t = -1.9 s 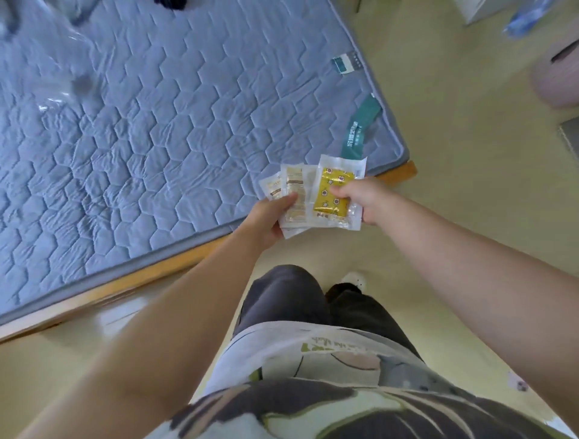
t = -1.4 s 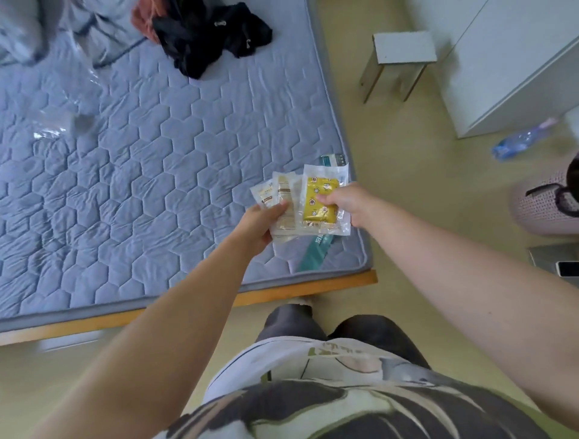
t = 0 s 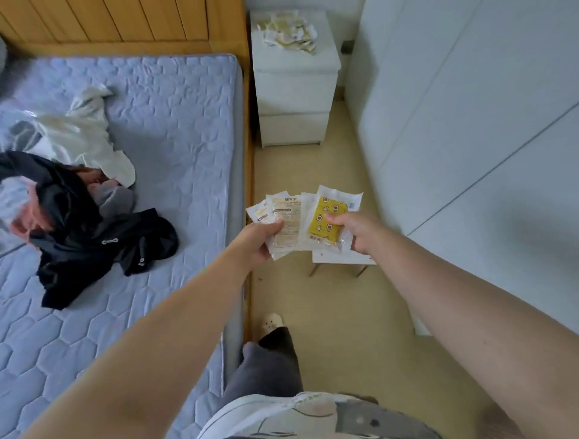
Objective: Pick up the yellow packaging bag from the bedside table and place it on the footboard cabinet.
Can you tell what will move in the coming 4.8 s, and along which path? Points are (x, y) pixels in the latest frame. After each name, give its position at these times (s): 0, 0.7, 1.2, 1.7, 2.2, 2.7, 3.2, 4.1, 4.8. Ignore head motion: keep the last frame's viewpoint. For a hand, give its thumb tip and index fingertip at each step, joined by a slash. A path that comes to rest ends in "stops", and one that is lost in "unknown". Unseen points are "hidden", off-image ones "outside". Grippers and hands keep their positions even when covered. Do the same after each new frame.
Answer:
white-backed snack packets: (280, 224) (269, 44) outside (281, 14) (281, 21) (281, 21) (281, 21) hidden hidden
yellow snack packets: (329, 220) (304, 34) outside (307, 11) (298, 28) (297, 17) (297, 17) hidden hidden
left hand: (285, 225)/(286, 218) (276, 41)/(273, 42) outside (281, 8)/(274, 13) (285, 22)/(276, 13) outside outside outside unknown
right hand: (316, 217)/(321, 217) (298, 32)/(300, 37) outside (304, 6)/(310, 10) (296, 19)/(308, 16) outside outside outside unknown

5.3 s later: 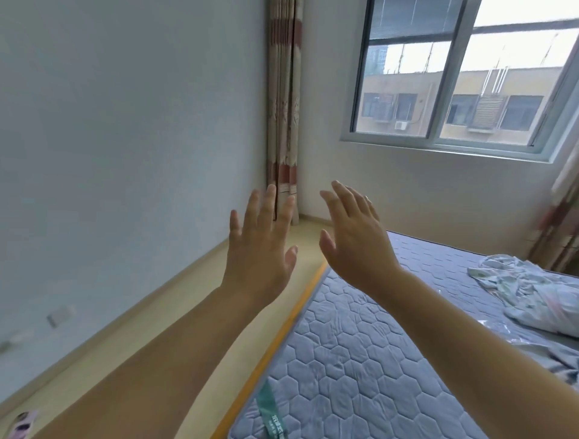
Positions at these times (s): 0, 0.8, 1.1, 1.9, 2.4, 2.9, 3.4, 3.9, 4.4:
left hand: (295, 243)/(289, 192) (173, 182)/(172, 156) (175, 158)/(176, 139) (256, 144)/(258, 132) (285, 130)/(287, 120) (321, 131)/(323, 121) (363, 134)/(367, 126) (409, 141)/(415, 135) (467, 157)/(477, 152)
right hand: (324, 232)/(326, 193) (183, 173)/(188, 157) (182, 157)/(187, 144) (263, 144)/(267, 135) (288, 133)/(292, 125) (323, 130)/(327, 123) (368, 138)/(373, 132) (411, 140)/(418, 140) (468, 151)/(481, 153)

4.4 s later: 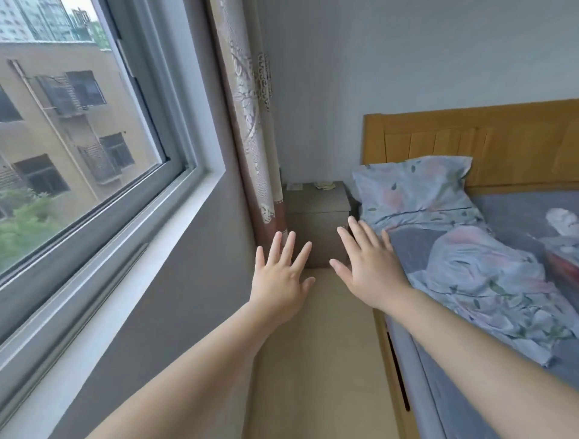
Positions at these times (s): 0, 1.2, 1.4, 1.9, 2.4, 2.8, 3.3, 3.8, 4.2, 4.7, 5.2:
yellow packet with white back: hidden (295, 183) (295, 183) (295, 183) (303, 189) (308, 190) stops
yellow packet with white back: hidden (326, 183) (326, 183) (326, 183) (325, 186) (324, 193) (324, 197) (325, 198) (326, 200) (324, 182) (329, 194)
left hand: (313, 273)/(308, 237) (323, 152)/(320, 144) (320, 153)/(315, 148) (308, 185)/(304, 179) (310, 196)/(309, 198) (308, 195)/(307, 190) stops
right hand: (332, 258)/(342, 230) (328, 146)/(333, 140) (326, 147)/(331, 148) (322, 183)/(327, 181) (320, 192)/(321, 189) (322, 192)/(324, 186) (321, 196)/(322, 190) (325, 196)/(322, 191) (326, 194)/(325, 191) (328, 175)/(325, 176) (324, 187)/(332, 188)

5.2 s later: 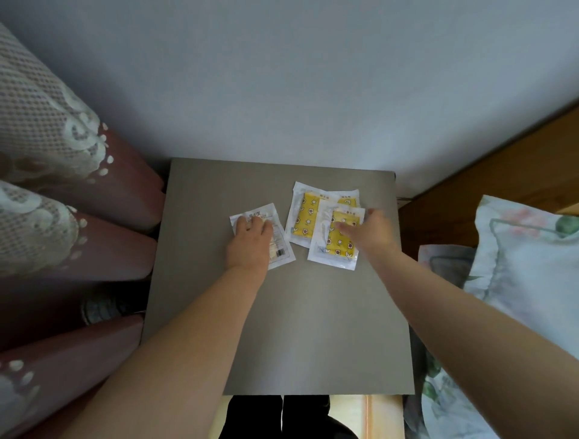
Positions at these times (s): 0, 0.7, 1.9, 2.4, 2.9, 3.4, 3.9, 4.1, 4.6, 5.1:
yellow packet with white back: (264, 237) (263, 249) (318, 206) (309, 221) (333, 322) outside outside hidden hidden hidden
yellow packet with white back: (338, 235) (355, 265) (354, 270) (366, 266) (380, 346) outside outside outside hidden hidden
yellow packet with white back: (308, 214) (308, 214) (327, 232) (323, 245) (347, 366) outside outside hidden hidden hidden
yellow packet with white back: (347, 199) (373, 232) (382, 232) (398, 239) hidden hidden hidden hidden hidden hidden
left hand: (261, 249)/(267, 217) (262, 253)/(237, 245) (322, 243)/(295, 210) (320, 252)/(307, 241) (348, 383)/(346, 341) outside outside unknown
right hand: (330, 225)/(354, 218) (347, 252)/(357, 251) (345, 256)/(368, 245) (369, 254)/(371, 256) (392, 353)/(384, 344) outside outside unknown

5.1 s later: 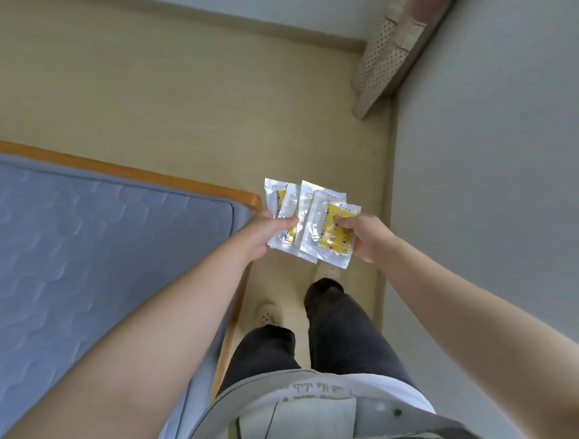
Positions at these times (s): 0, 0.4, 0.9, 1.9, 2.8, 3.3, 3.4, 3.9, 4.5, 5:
yellow packet with white back: (279, 204) (297, 104) (228, 61) outside outside outside outside outside outside outside
yellow packet with white back: (333, 230) (352, 114) (279, 35) outside outside outside outside outside outside outside
yellow packet with white back: (293, 226) (318, 104) (248, 45) outside outside outside outside outside outside outside
yellow packet with white back: (318, 197) (337, 83) (255, 17) outside outside outside outside outside outside outside
left hand: (302, 212)/(276, 210) (333, 91)/(326, 97) (250, 39)/(252, 38) outside outside outside outside outside outside outside
right hand: (332, 224)/(332, 222) (353, 102)/(350, 106) (274, 26)/(271, 34) outside outside outside outside outside outside outside

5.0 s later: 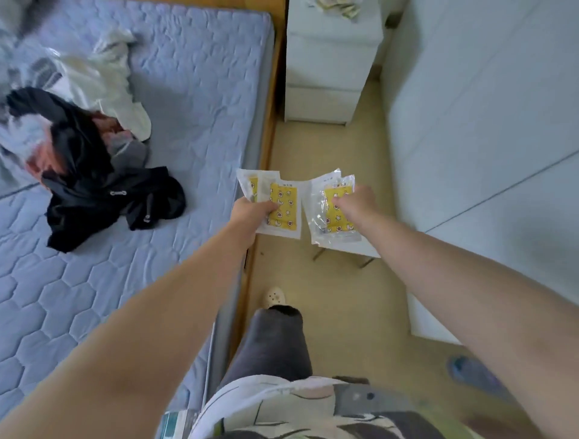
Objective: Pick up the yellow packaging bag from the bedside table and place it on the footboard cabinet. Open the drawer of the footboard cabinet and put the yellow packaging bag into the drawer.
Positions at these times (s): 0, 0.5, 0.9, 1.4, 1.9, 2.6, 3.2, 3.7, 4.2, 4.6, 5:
yellow packet with white back: (255, 189) (271, 45) outside (305, 2) outside outside outside outside hidden hidden hidden
yellow packet with white back: (337, 210) (339, 56) outside outside outside stops
yellow packet with white back: (282, 207) (297, 50) outside outside stops
yellow packet with white back: (319, 186) (325, 34) outside outside hidden hidden hidden hidden hidden hidden hidden
white cabinet drawer: (329, 65) (329, 65) (329, 65) (329, 65) (329, 65) (329, 65) (329, 65) (330, 61) (330, 65) (330, 79) (329, 101)
left hand: (278, 205)/(270, 200) (294, 38)/(285, 36) outside outside (334, 2)/outside (328, 9)/outside (323, 54)/(325, 37) (326, 62)/(326, 43) (327, 65)/(325, 49) (328, 65)/(328, 58) (337, 90)/(330, 84)
right hand: (338, 200)/(342, 196) (340, 44)/(347, 46) outside outside outside (355, 8)/(361, 8) (354, 59)/(346, 51) (343, 59)/(342, 45) (341, 69)/(343, 49) (345, 68)/(343, 62) (349, 94)/(355, 89)

